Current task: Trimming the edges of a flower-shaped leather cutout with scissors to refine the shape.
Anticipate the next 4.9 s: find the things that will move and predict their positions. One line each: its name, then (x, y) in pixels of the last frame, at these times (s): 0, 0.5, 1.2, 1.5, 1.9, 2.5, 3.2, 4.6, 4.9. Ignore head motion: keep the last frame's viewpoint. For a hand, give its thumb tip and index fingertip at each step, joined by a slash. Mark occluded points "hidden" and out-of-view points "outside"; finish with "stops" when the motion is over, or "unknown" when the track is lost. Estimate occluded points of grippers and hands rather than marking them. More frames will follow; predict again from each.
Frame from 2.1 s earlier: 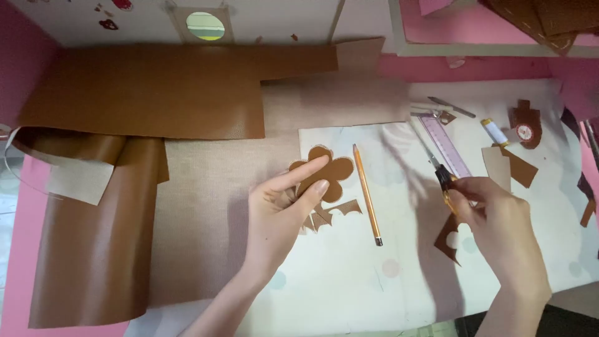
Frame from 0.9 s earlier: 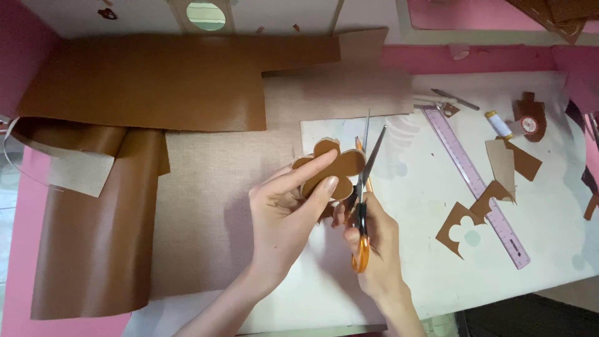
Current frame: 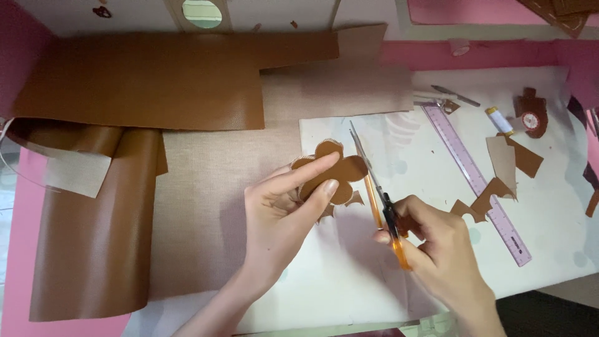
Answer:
brown leather flower cutouts: (329, 173) (331, 184) (330, 187) (335, 189) (340, 197) (332, 190) (336, 196) (354, 181) (353, 181)
orange and black handled scissors: (378, 185) (396, 206) (402, 204) (449, 171) (440, 167) (427, 172) (448, 154) (456, 167) (462, 171)
left hand: (333, 185)/(333, 156) (331, 198)/(339, 169) (331, 199)/(342, 172) (335, 202)/(344, 174) (341, 208)/(354, 187) (323, 185)/(325, 158) (326, 189)/(330, 156) (331, 203)/(340, 158) (339, 199)/(336, 157)
right hand: (377, 234)/(401, 235) (409, 248)/(439, 247) (412, 255)/(438, 247) (425, 228)/(420, 230) (369, 202)/(383, 202) (358, 198)/(373, 198) (373, 184)/(387, 183) (383, 179)/(399, 181) (383, 184)/(398, 185)

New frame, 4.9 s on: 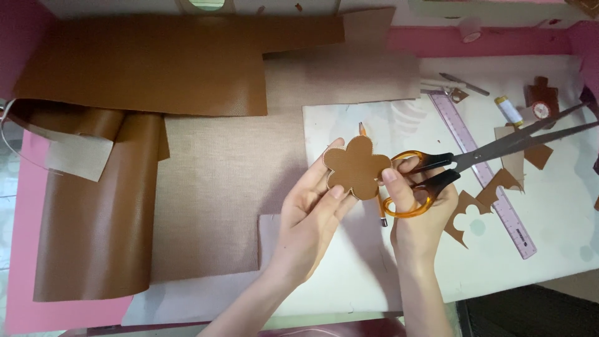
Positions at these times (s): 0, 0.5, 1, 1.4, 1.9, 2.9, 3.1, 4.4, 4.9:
brown leather flower cutouts: (357, 168) (355, 169) (352, 166) (354, 166) (355, 166) (356, 169) (357, 170) (354, 182) (352, 170)
orange and black handled scissors: (470, 158) (466, 155) (442, 160) (440, 160) (440, 159) (439, 160) (439, 160) (426, 151) (445, 144)
left hand: (342, 185)/(340, 143) (339, 184)/(339, 143) (335, 184)/(336, 139) (338, 185)/(336, 138) (336, 185)/(337, 140) (340, 190)/(338, 141) (339, 189)/(338, 142) (342, 198)/(363, 193) (338, 186)/(352, 167)
right hand: (388, 171)/(404, 173) (387, 171)/(402, 173) (367, 191)/(384, 187) (368, 191)/(384, 189) (370, 190)/(384, 188) (370, 195)/(385, 190) (370, 195)/(385, 191) (371, 199)/(385, 202) (417, 178)/(400, 192)

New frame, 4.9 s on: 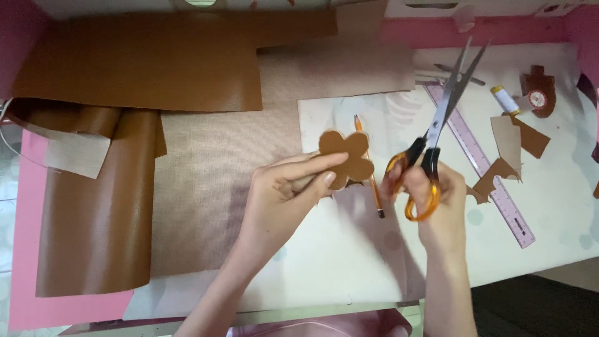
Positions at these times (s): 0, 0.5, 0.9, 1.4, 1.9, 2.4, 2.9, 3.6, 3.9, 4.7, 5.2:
brown leather flower cutouts: (343, 160) (363, 179) (360, 184) (360, 187) (366, 196) (365, 194) (366, 194) (374, 182) stops
orange and black handled scissors: (435, 131) (473, 128) (434, 113) (431, 116) (434, 120) (466, 130) (468, 130) (471, 115) (468, 125) stops
left hand: (331, 176)/(344, 157) (350, 194)/(367, 172) (345, 198)/(365, 181) (345, 201)/(366, 185) (355, 210)/(371, 199) (358, 199)/(353, 190) (360, 204)/(356, 182) (358, 205)/(367, 185) (354, 203)/(361, 171) (354, 204)/(363, 174) (353, 204)/(365, 176)
right hand: (408, 166)/(393, 181) (396, 168)/(408, 157) (363, 167)/(387, 166) (364, 167)/(383, 168) (364, 172)/(383, 169) (373, 175)/(394, 168) (376, 173)/(397, 169) (386, 165)/(405, 156) (384, 177)/(407, 167) (377, 174)/(406, 167) (376, 176)/(405, 168)

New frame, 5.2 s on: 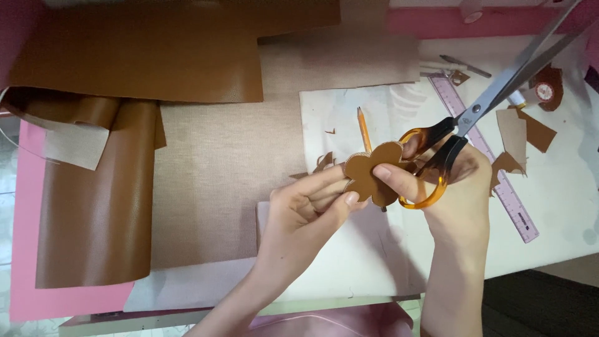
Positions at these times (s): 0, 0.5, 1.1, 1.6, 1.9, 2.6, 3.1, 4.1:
brown leather flower cutouts: (376, 174) (372, 183) (358, 199) (357, 182) (359, 150) (351, 141) (347, 148) (335, 154)
orange and black handled scissors: (473, 113) (458, 122) (386, 131) (404, 112) (452, 150) (368, 203) (371, 199) (382, 207)
left hand: (357, 196)/(369, 168) (358, 194)/(358, 182) (342, 196)/(343, 194) (339, 183)/(337, 196) (336, 162)/(335, 186) (332, 168)/(324, 195) (329, 174)/(310, 207) (319, 178)/(305, 204)
right hand: (380, 168)/(410, 160) (371, 180)/(401, 171) (354, 194)/(385, 187) (368, 171)/(387, 156) (456, 203)/(428, 211) (377, 276)/(344, 259) (367, 269)/(337, 252) (394, 276)/(399, 268)

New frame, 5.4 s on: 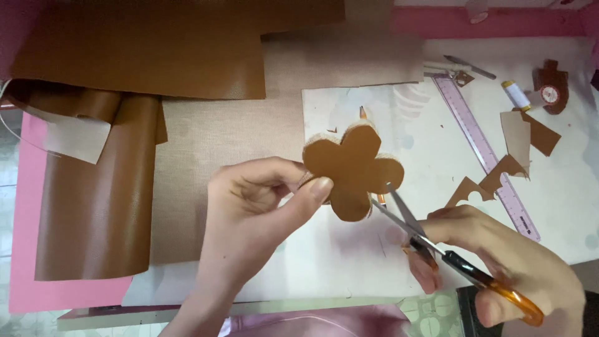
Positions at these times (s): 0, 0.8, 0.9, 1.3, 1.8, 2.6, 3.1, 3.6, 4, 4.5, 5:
brown leather flower cutouts: (352, 170) (360, 188) (360, 188) (357, 185) (353, 164) (337, 160) (349, 164) (349, 166) (351, 164) (349, 170) (354, 164)
orange and black handled scissors: (423, 240) (399, 229) (398, 230) (395, 226) (473, 158) (492, 148) (495, 131) (495, 131) (475, 133) (472, 139) (480, 132)
left hand: (326, 185)/(308, 210) (337, 199)/(304, 148) (338, 200)/(302, 149) (336, 200)/(297, 148) (337, 188)/(287, 158) (318, 180)/(273, 155) (333, 181)/(302, 159) (319, 199)/(317, 154) (352, 178)/(360, 173) (356, 184)/(356, 164) (361, 198)/(304, 129)
right hand: (490, 307)/(405, 271) (453, 298)/(429, 291) (453, 297)/(429, 290) (447, 291)/(435, 285) (395, 223)/(405, 203) (394, 180)/(410, 173) (382, 167)/(410, 169) (383, 169)/(415, 172) (382, 161)/(406, 174) (380, 167)/(414, 184) (389, 162)/(415, 174)

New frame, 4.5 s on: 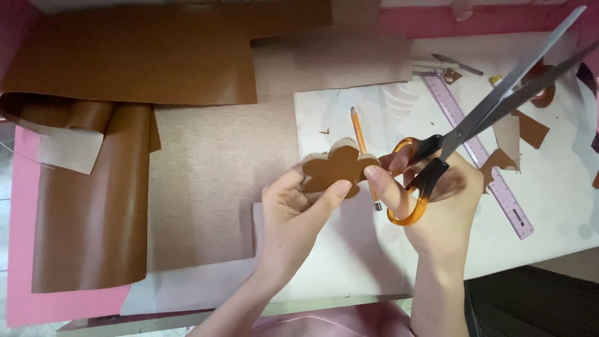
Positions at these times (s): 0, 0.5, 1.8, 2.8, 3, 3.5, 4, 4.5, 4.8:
brown leather flower cutouts: (339, 170) (344, 165) (352, 162) (339, 166) (334, 165) (322, 166) (319, 170) (317, 174) (317, 176)
orange and black handled scissors: (456, 136) (464, 128) (471, 123) (470, 160) (462, 151) (367, 195) (368, 193) (374, 199) (379, 205)
left hand: (346, 184)/(346, 165) (351, 198)/(293, 133) (329, 183)/(293, 120) (359, 185)/(344, 150) (352, 179)/(337, 145) (345, 184)/(331, 145) (340, 186)/(329, 150) (338, 193)/(326, 149) (332, 195)/(317, 134)
right hand: (369, 167)/(403, 182) (378, 162)/(404, 172) (384, 160)/(407, 167) (374, 170)/(402, 182) (372, 177)/(393, 184) (372, 255)/(352, 242) (365, 255)/(360, 239) (381, 265)/(409, 245) (392, 268)/(421, 248)

